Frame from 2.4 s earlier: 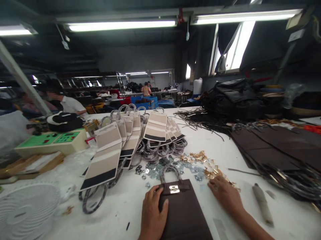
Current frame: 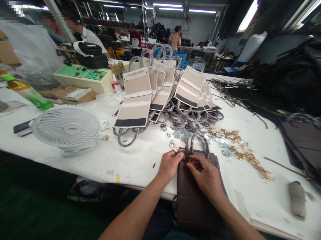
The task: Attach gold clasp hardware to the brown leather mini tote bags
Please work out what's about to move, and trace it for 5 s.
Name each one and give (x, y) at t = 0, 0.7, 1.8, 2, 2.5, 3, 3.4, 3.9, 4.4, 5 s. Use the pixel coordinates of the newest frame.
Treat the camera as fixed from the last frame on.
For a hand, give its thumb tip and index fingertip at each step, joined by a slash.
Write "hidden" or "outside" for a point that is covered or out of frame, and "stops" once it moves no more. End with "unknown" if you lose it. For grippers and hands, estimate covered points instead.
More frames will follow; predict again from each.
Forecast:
brown leather tote panel with beige lining: (197, 193) (195, 194) (185, 180) (186, 178) (187, 183) stops
small gold strap loop: (189, 159) (186, 158) (187, 153) hidden hidden hidden hidden hidden hidden hidden
small gold strap loop: hidden hidden hidden hidden hidden hidden (258, 165) (262, 167) (259, 171) (252, 168)
left hand: (184, 153)/(186, 153) (183, 153)/(185, 152) (181, 148)/(178, 145) (185, 148)/(177, 142) (211, 163)/(214, 156) (203, 158)/(202, 158) (208, 158)/(211, 153) (214, 156)/(219, 155) (215, 158)/(217, 157) (217, 156)/(216, 156)
right hand: (189, 163)/(189, 157) (188, 160)/(186, 158) (221, 161)/(218, 162) (271, 170)/(270, 168) (277, 175)/(276, 176) (276, 170)/(268, 163) (265, 169)/(259, 164) (268, 171)/(262, 167) (265, 174)/(260, 173) (258, 173)/(255, 173)

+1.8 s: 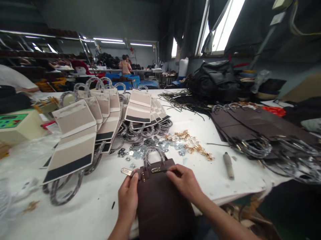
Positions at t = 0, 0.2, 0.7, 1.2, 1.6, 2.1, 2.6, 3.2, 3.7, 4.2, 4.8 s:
brown leather tote panel with beige lining: (161, 203) (165, 199) (169, 205) (167, 203) (168, 202) (167, 201) (167, 202) (166, 203) (166, 208) (167, 210) (174, 216)
small gold strap loop: hidden hidden hidden hidden (203, 157) (205, 157) (204, 161) (195, 164) (166, 170) (171, 169) (181, 173)
left hand: (137, 174)/(138, 170) (141, 172)/(135, 168) (166, 176)/(167, 168) (160, 173)/(160, 173) (163, 172)/(165, 165) (167, 167)/(171, 164) (169, 168)/(172, 167) (171, 165)/(171, 165) (167, 161)/(161, 163) (164, 174)/(162, 166) (175, 174)/(171, 167)
right hand: (170, 171)/(170, 172) (208, 158)/(209, 155) (215, 159)/(216, 159) (212, 156)/(209, 151) (207, 158)/(204, 155) (208, 158)/(206, 157) (207, 162)/(206, 162) (198, 166)/(199, 166) (168, 172)/(165, 170) (171, 170)/(172, 170) (183, 176)/(184, 177)

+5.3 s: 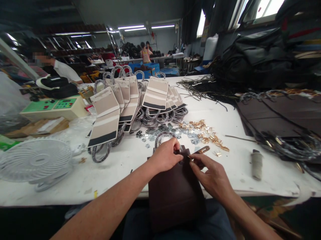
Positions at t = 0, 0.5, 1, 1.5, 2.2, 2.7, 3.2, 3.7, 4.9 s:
brown leather tote panel with beige lining: (176, 191) (176, 190) (177, 194) (178, 191) (178, 190) (174, 191) (171, 199) (176, 179) (164, 187)
small gold strap loop: (190, 159) (187, 159) (188, 162) hidden hidden (187, 162) (184, 158) (182, 156) (180, 159)
gold turn-lock clasp: hidden hidden hidden hidden hidden hidden hidden (201, 136) (167, 171)
left hand: (180, 157)/(178, 151) (181, 158)/(179, 153) (183, 160)/(181, 158) (183, 159)/(179, 156) (182, 158)/(176, 155) (184, 161)/(178, 157) (177, 159)/(176, 157) (163, 171)/(168, 167) (165, 174)/(169, 167)
right hand: (192, 163)/(189, 157) (190, 163)/(187, 157) (191, 164)/(187, 160) (193, 164)/(189, 160) (191, 163)/(186, 159) (190, 164)/(191, 148) (183, 161)/(183, 156) (201, 138)/(201, 136) (169, 174)/(171, 173)

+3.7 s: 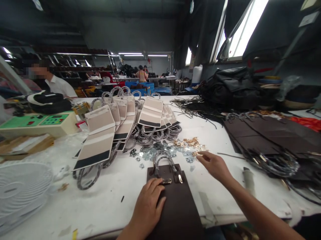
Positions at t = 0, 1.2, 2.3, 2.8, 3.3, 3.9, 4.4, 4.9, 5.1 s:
brown leather tote panel with beige lining: (176, 207) (166, 217) (166, 217) (166, 217) (166, 217) (167, 213) (163, 217) (171, 210) (170, 209)
gold turn-lock clasp: (197, 155) (166, 197) (170, 205) (171, 206) (171, 201) (166, 186) (160, 194) (175, 176) (173, 176)
left hand: (161, 197)/(166, 191) (164, 200)/(168, 192) (169, 209)/(171, 198) (170, 208)/(172, 198) (170, 206)/(171, 196) (155, 197)/(150, 180) (158, 185)/(158, 181) (153, 179)/(166, 178) (152, 179)/(166, 177)
right hand: (197, 157)/(197, 155) (168, 201)/(170, 198) (175, 207)/(174, 207) (175, 200)/(176, 210) (175, 205)/(172, 197) (166, 185)/(166, 188) (164, 192)/(162, 191) (177, 180)/(173, 176) (176, 180)/(171, 176)

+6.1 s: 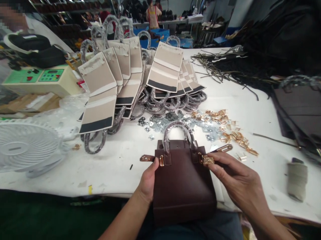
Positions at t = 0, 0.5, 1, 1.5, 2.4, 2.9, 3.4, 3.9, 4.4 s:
brown leather tote panel with beige lining: (183, 185) (183, 173) (184, 170) (185, 167) (191, 182) outside outside outside outside
small gold strap loop: (161, 161) (163, 157) (165, 155) (165, 154) (179, 169) hidden hidden hidden hidden
small gold strap loop: (202, 159) (198, 153) (196, 151) (196, 150) hidden hidden hidden hidden hidden
gold turn-lock clasp: (208, 161) (204, 153) (200, 151) (201, 152) (207, 159) hidden hidden hidden hidden
left hand: (160, 158)/(177, 159) (160, 157)/(175, 157) (161, 153)/(178, 154) (160, 155)/(176, 156) (188, 171)/(187, 160) unknown
right hand: (211, 164)/(208, 158) (205, 157)/(203, 151) (201, 154)/(199, 149) (201, 155)/(198, 148) (207, 162)/(207, 156) outside outside outside unknown

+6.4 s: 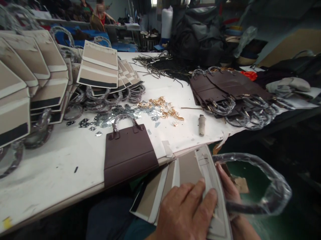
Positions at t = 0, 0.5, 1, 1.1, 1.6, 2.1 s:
brown leather tote panel with beige lining: (180, 183) (176, 182) (124, 181) (124, 178) (115, 160) (108, 151)
small gold strap loop: hidden hidden (104, 164) (104, 162) (88, 145) (87, 145)
gold turn-lock clasp: hidden hidden (152, 154) (150, 152) (125, 128) (119, 120)
left hand: (218, 226)/(214, 193) (181, 197)/(180, 172) unknown
right hand: (219, 166)/(201, 161) (199, 163)/(193, 155) (154, 159)/(150, 151) (151, 155)/(148, 148) (125, 125)/(128, 127) (118, 122)/(120, 120)

